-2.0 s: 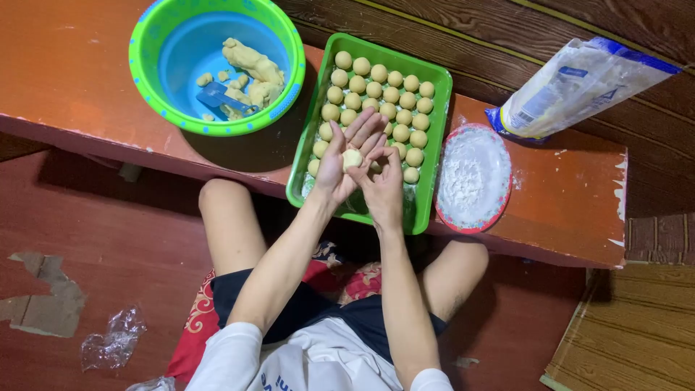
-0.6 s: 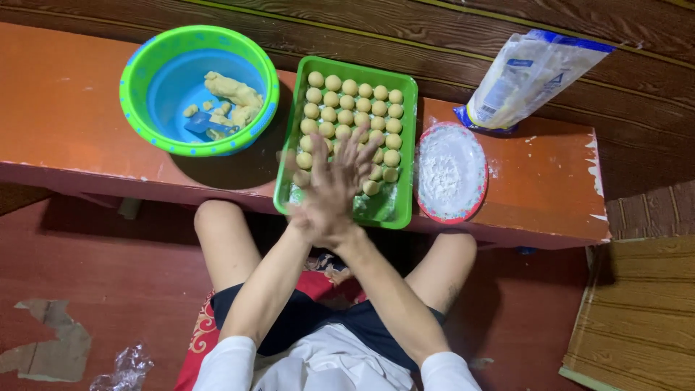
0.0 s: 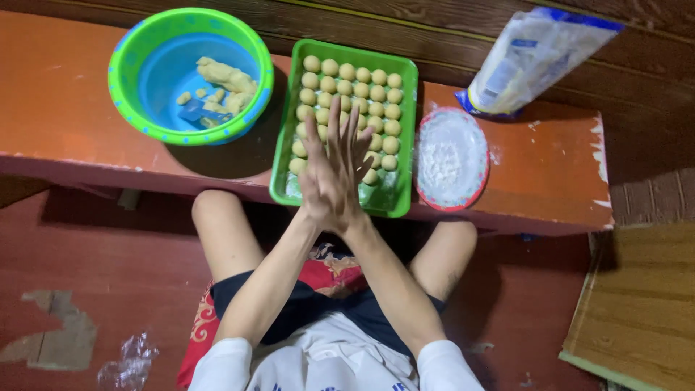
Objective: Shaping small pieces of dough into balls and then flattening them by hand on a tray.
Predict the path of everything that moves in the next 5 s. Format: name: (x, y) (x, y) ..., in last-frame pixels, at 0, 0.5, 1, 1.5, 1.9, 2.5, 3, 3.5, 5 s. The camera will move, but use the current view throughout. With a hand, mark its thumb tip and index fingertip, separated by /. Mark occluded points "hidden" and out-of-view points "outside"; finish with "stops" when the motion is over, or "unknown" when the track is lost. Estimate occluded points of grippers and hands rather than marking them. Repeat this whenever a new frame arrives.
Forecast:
left hand: (299, 158)/(342, 128) (312, 138)/(346, 105) (312, 142)/(354, 118) (307, 152)/(362, 128) (297, 122)/(359, 117) (281, 151)/(339, 112) (285, 190)/(295, 114) (284, 128)/(337, 103) (303, 117)/(334, 95)
right hand: (300, 174)/(307, 112) (317, 173)/(328, 117) (307, 176)/(306, 120) (325, 128)/(327, 64) (344, 140)/(348, 83) (316, 181)/(325, 114) (290, 201)/(298, 129) (291, 214)/(300, 137) (332, 169)/(332, 140)

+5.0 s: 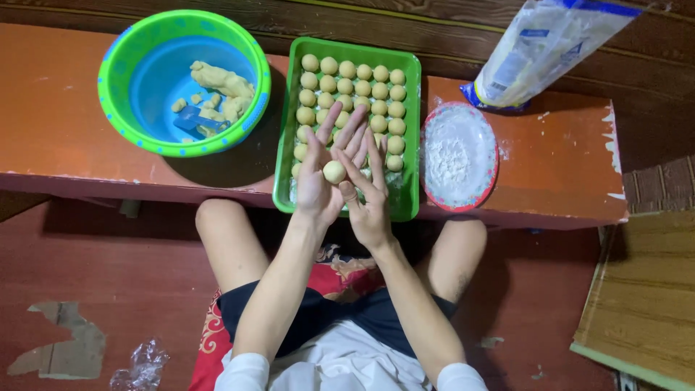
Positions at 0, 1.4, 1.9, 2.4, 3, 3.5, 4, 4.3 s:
small round dough ball: (335, 172) (407, 173) (394, 182) (395, 181) stops
left hand: (306, 128)/(338, 102) (330, 162)/(329, 147) (324, 164)/(328, 156) (326, 166)/(330, 159) (331, 168)/(333, 162) stops
right hand: (339, 182)/(337, 151) (402, 180)/(402, 161) (388, 189)/(391, 174) (394, 185)/(402, 177) (390, 183)/(398, 178) (390, 185)/(404, 180) (393, 187)/(407, 174) (396, 186)/(400, 179)

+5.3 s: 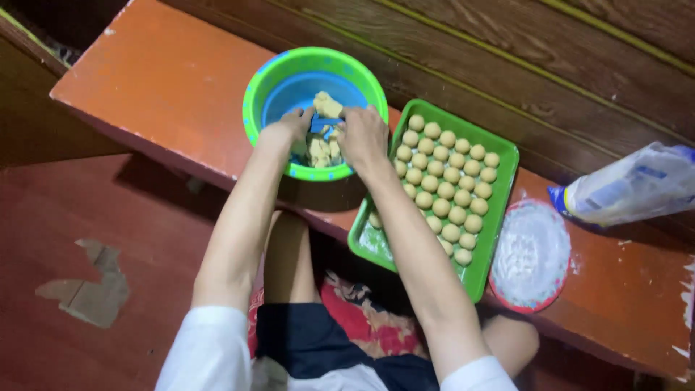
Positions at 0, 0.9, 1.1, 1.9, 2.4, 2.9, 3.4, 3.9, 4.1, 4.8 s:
blue spatula: (325, 124) (336, 79) (339, 79) (335, 85) (335, 91) (333, 101) (319, 95) (319, 80) (341, 118) (349, 130)
left hand: (298, 151)/(316, 107) (313, 154)/(321, 132) (312, 152)/(316, 132) (338, 123)/(328, 128) (316, 120)/(313, 111) (311, 150)/(304, 142) (322, 124)/(318, 114) (330, 122)/(315, 128) (322, 116)/(313, 125) (319, 131)/(314, 133)
right hand: (341, 124)/(339, 120) (360, 105)/(361, 113) (361, 105)/(360, 114) (356, 107)/(354, 113) (361, 117)/(350, 101) (361, 122)/(350, 109) (342, 120)/(347, 103) (343, 102)/(343, 115) (361, 128)/(357, 111) (358, 149)/(352, 137)

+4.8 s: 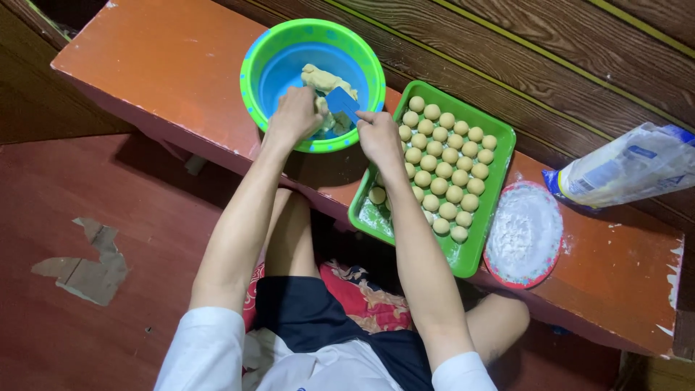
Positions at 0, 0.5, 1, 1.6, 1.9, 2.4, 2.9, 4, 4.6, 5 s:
left hand: (317, 112)/(312, 114) (321, 106)/(323, 109) (329, 88)/(331, 89) (329, 87)/(328, 91) (326, 80)/(329, 83) (323, 78)/(329, 85) (327, 77)/(330, 80) (321, 70)/(321, 68) (324, 81)/(320, 84) (345, 98)/(329, 95)
right hand: (356, 125)/(350, 115) (365, 134)/(358, 121) (370, 118)/(363, 106) (365, 132)/(357, 118) (360, 124)/(357, 110) (357, 128)/(354, 114) (357, 140)/(351, 124) (371, 127)/(364, 114) (367, 98)/(386, 83) (367, 114)/(390, 97)

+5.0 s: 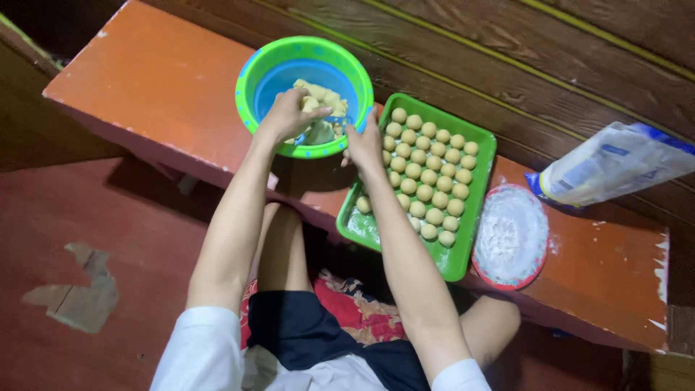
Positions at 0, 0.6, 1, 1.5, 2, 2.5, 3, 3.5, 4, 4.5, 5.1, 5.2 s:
small piece of dough: hidden hidden hidden hidden hidden (427, 185) (440, 203) (425, 194) (446, 197) (441, 207) (439, 200) (428, 198)
left hand: (328, 111)/(313, 109) (329, 114)/(315, 126) (303, 72)/(316, 121) (436, 173)/(446, 162) (426, 172)/(416, 208) (432, 179)/(438, 171) (452, 212)/(460, 198) (435, 188)/(438, 199) (453, 200)/(460, 193) (440, 204)/(450, 201) (434, 193)/(447, 193) (429, 184)/(438, 196)
right hand: (350, 125)/(372, 108) (351, 142)/(372, 137) (468, 204)/(477, 187) (443, 209)/(465, 185) (420, 208)/(434, 183) (418, 206)/(447, 178) (433, 205)/(447, 190) (423, 212)/(441, 183) (447, 205)/(453, 194) (444, 205)/(453, 201) (456, 203)/(456, 197) (446, 202)/(449, 191)

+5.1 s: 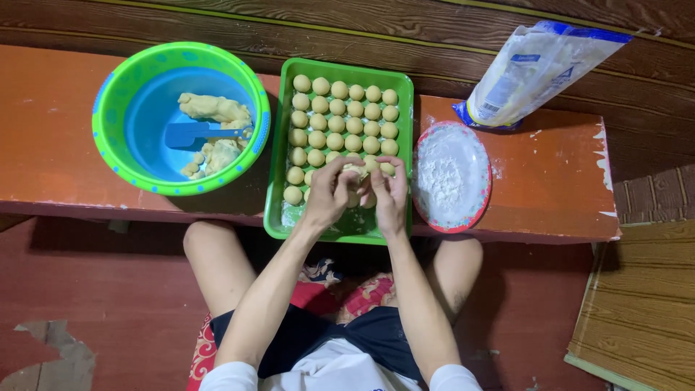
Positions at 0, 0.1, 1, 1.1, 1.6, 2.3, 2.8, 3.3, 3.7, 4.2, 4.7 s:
small piece of dough: (359, 172) (346, 173) (352, 178) (354, 177) (374, 181) (349, 176) (326, 161) (327, 156) (347, 165) (331, 163) (377, 178)
left hand: (350, 166)/(364, 162) (342, 158)/(357, 168) (337, 156)/(373, 181) (335, 164)/(371, 177) (378, 196)/(379, 161) (346, 174)/(360, 175) (327, 151)/(348, 152) (320, 154)/(337, 155) (347, 164)/(351, 145) (324, 156)/(343, 162) (330, 155)/(343, 145)
right hand: (376, 169)/(377, 161) (366, 171)/(369, 157) (331, 189)/(356, 154) (332, 189)/(355, 156) (375, 167)/(368, 162) (385, 171)/(354, 155) (364, 174)/(350, 153) (356, 179)/(344, 161) (356, 180)/(359, 153) (341, 186)/(354, 150) (375, 178)/(379, 162)

